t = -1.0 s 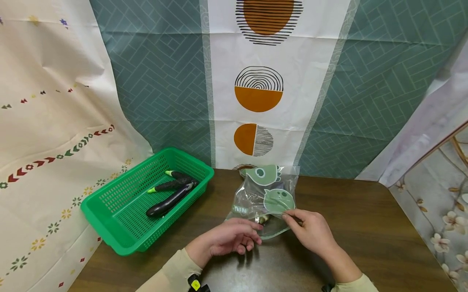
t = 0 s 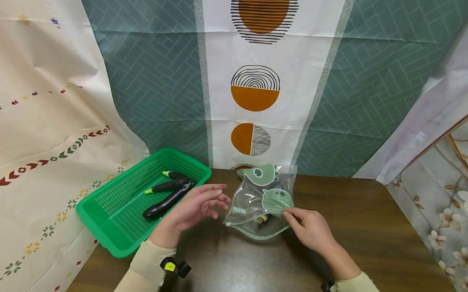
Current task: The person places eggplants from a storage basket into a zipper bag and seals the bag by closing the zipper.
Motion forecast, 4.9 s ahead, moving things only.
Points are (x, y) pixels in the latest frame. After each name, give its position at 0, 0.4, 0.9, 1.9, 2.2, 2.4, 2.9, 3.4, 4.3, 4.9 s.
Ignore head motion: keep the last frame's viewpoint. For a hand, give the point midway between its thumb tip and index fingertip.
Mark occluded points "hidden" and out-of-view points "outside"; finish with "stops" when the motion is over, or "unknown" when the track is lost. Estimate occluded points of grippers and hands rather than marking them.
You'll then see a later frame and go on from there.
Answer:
left hand: (222, 191) (206, 174) (186, 160) (173, 165) (172, 171) (172, 176) (173, 182) (173, 184) (168, 184) (168, 186)

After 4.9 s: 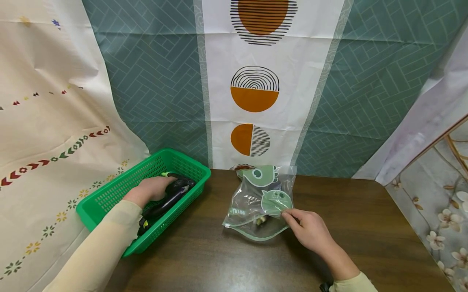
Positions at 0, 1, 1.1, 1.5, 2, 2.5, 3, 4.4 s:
dark textured eggplant with bright green stem: (166, 187) (164, 184) (164, 183) (163, 179) (162, 175) (162, 171) (162, 168) (167, 160)
left hand: (168, 186) (167, 179) (166, 178) (164, 173) (159, 167) (158, 163) (158, 159) (164, 151)

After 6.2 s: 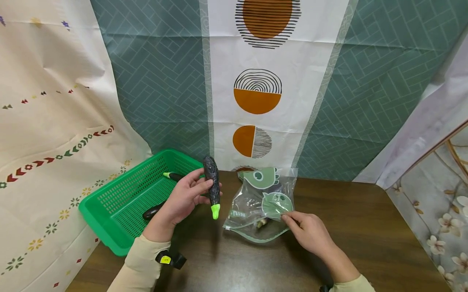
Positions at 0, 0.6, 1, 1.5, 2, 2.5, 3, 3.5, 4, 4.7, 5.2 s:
dark textured eggplant with bright green stem: (213, 186) (223, 193) (231, 200) (238, 208) (244, 216) (248, 223) (250, 229) (254, 236) (255, 236) (252, 234) (252, 233)
left hand: (210, 175) (222, 183) (230, 191) (237, 199) (244, 209) (252, 218) (256, 228) (260, 236) (259, 237) (255, 234) (252, 236)

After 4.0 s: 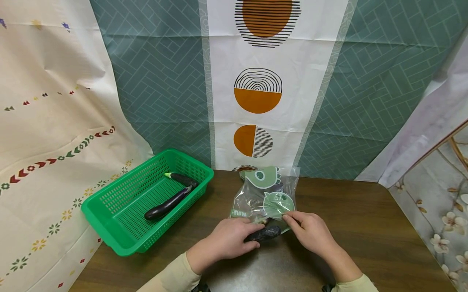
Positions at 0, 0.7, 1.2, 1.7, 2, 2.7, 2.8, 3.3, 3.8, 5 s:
dark textured eggplant with bright green stem: (256, 236) (253, 233) (253, 232) (257, 232) (258, 232) (258, 232) (259, 231) (262, 230) (264, 228) (272, 224)
left hand: (260, 237) (256, 233) (254, 235) (249, 243) (249, 251) (249, 244) (250, 244) (249, 247) (248, 247) (259, 240)

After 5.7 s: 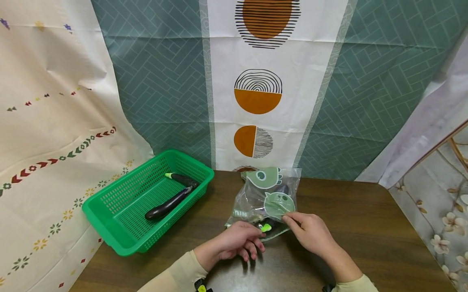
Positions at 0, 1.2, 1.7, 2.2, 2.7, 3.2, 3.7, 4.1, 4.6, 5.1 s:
left hand: (263, 238) (261, 232) (252, 213) (238, 196) (221, 181) (204, 169) (183, 159) (175, 159) (173, 166) (173, 172)

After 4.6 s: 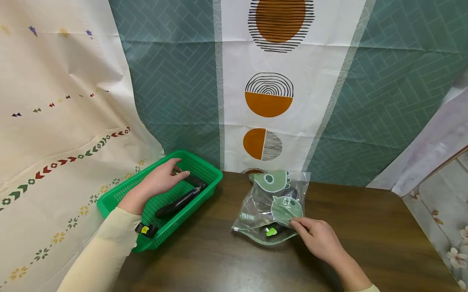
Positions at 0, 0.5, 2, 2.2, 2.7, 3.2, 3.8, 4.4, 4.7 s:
long glossy purple eggplant: (178, 204) (178, 204) (178, 204) (178, 203) (177, 202) (174, 203) (174, 201) (173, 194) (173, 191)
left hand: (183, 166) (182, 173) (181, 199) (181, 201) (179, 204) (177, 205) (177, 200) (176, 191) (176, 188)

